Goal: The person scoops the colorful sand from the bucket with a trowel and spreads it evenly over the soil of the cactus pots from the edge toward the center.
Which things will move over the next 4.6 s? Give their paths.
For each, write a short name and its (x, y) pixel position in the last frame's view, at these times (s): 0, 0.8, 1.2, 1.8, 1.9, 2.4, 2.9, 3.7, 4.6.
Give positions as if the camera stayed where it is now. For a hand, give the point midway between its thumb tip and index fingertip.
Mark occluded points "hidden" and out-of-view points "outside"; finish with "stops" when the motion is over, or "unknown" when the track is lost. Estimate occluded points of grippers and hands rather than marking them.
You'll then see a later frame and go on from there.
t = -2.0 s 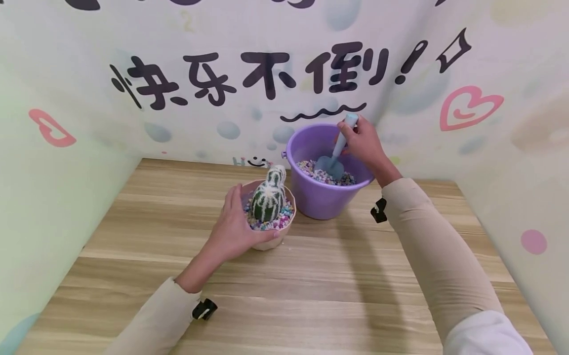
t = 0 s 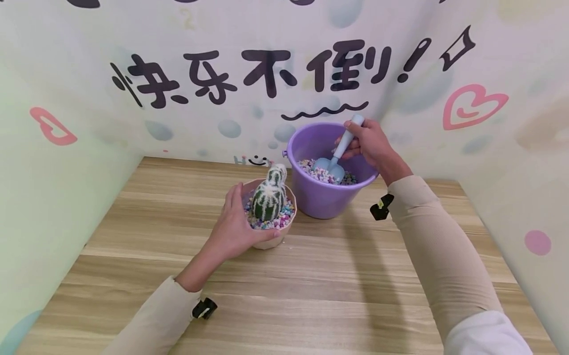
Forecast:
light blue trowel: (336, 158) (337, 148) (346, 142) (356, 148) (357, 151) (361, 168) (359, 183) (342, 201) (334, 205)
right hand: (342, 127) (358, 116) (372, 116) (384, 124) (386, 126) (392, 145) (395, 160) (378, 179) (368, 184)

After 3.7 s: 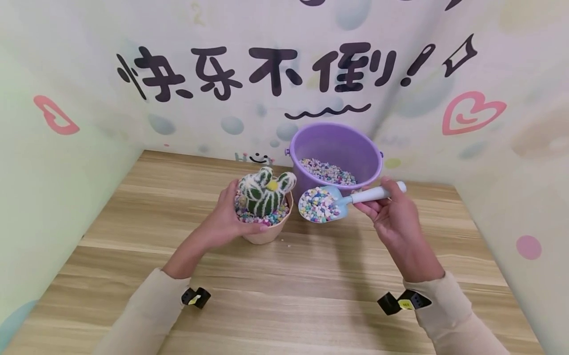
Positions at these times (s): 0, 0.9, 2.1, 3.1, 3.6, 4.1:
light blue trowel: (343, 200) (335, 204) (328, 196) (326, 195) (324, 189) (322, 187)
right hand: (379, 180) (370, 184) (361, 174) (359, 172) (355, 167) (349, 164)

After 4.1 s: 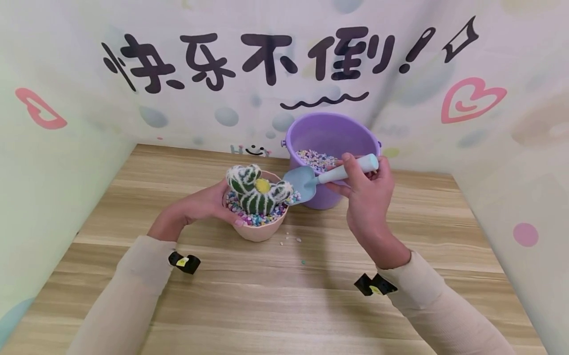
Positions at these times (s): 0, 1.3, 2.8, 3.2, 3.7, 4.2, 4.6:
light blue trowel: (319, 179) (309, 174) (348, 126) (343, 134) (344, 137) (342, 142) (343, 145)
right hand: (346, 156) (325, 156) (361, 93) (345, 106) (344, 111) (344, 115) (346, 117)

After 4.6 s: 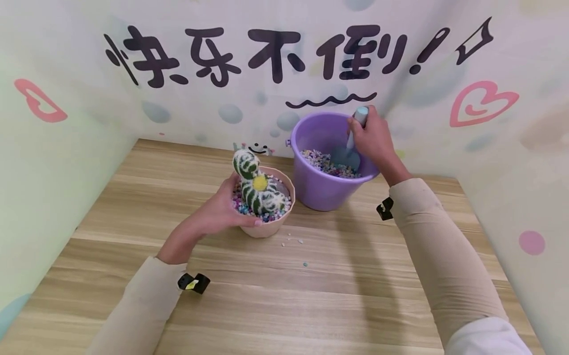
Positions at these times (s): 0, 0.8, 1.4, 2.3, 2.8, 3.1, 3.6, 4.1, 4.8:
light blue trowel: (349, 146) (346, 153) (348, 155) (348, 153) (349, 145) (353, 138) (361, 137) (357, 153) (351, 173)
right hand: (353, 117) (357, 117) (362, 120) (365, 117) (374, 114) (380, 112) (393, 113) (394, 130) (393, 152)

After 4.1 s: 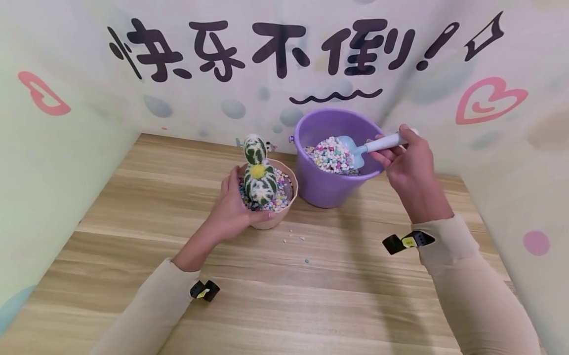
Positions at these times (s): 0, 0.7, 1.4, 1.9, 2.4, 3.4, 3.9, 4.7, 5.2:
light blue trowel: (362, 150) (355, 170) (341, 179) (331, 177) (331, 173) (333, 161) (331, 161) (339, 148) (371, 132)
right hand: (400, 128) (398, 149) (383, 159) (374, 152) (374, 148) (372, 138) (366, 134) (378, 122) (415, 102)

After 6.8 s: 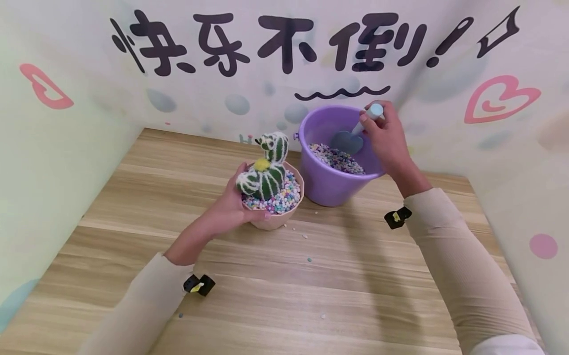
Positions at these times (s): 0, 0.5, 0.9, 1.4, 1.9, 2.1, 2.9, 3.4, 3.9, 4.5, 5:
light blue trowel: (355, 133) (347, 142) (352, 146) (356, 149) (356, 143) (360, 134) (368, 136) (360, 150) (349, 152) (343, 154) (342, 150)
right hand: (362, 113) (352, 122) (362, 117) (373, 113) (383, 110) (392, 108) (405, 111) (399, 121) (387, 122) (380, 118) (380, 114)

